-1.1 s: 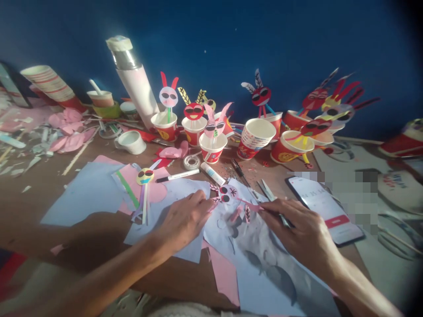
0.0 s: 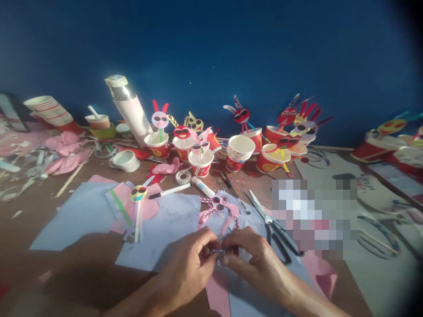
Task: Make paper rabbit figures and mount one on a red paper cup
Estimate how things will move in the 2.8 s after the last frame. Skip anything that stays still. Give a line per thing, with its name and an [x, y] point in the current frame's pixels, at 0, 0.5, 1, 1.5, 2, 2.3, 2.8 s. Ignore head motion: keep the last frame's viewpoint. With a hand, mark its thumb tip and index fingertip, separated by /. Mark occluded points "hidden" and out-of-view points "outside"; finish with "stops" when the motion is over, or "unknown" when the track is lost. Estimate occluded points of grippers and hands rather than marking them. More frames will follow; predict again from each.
left hand: [213, 253]/[216, 255] [221, 257]/[216, 262] [210, 252]/[210, 262] [204, 243]/[206, 253] [205, 246]/[208, 256] [203, 242]/[206, 251] [202, 242]/[202, 251]
right hand: [224, 255]/[223, 255] [227, 253]/[226, 262] [225, 251]/[226, 262] [255, 222]/[253, 224] [251, 215]/[250, 220] [247, 213]/[251, 216] [252, 211]/[252, 219]

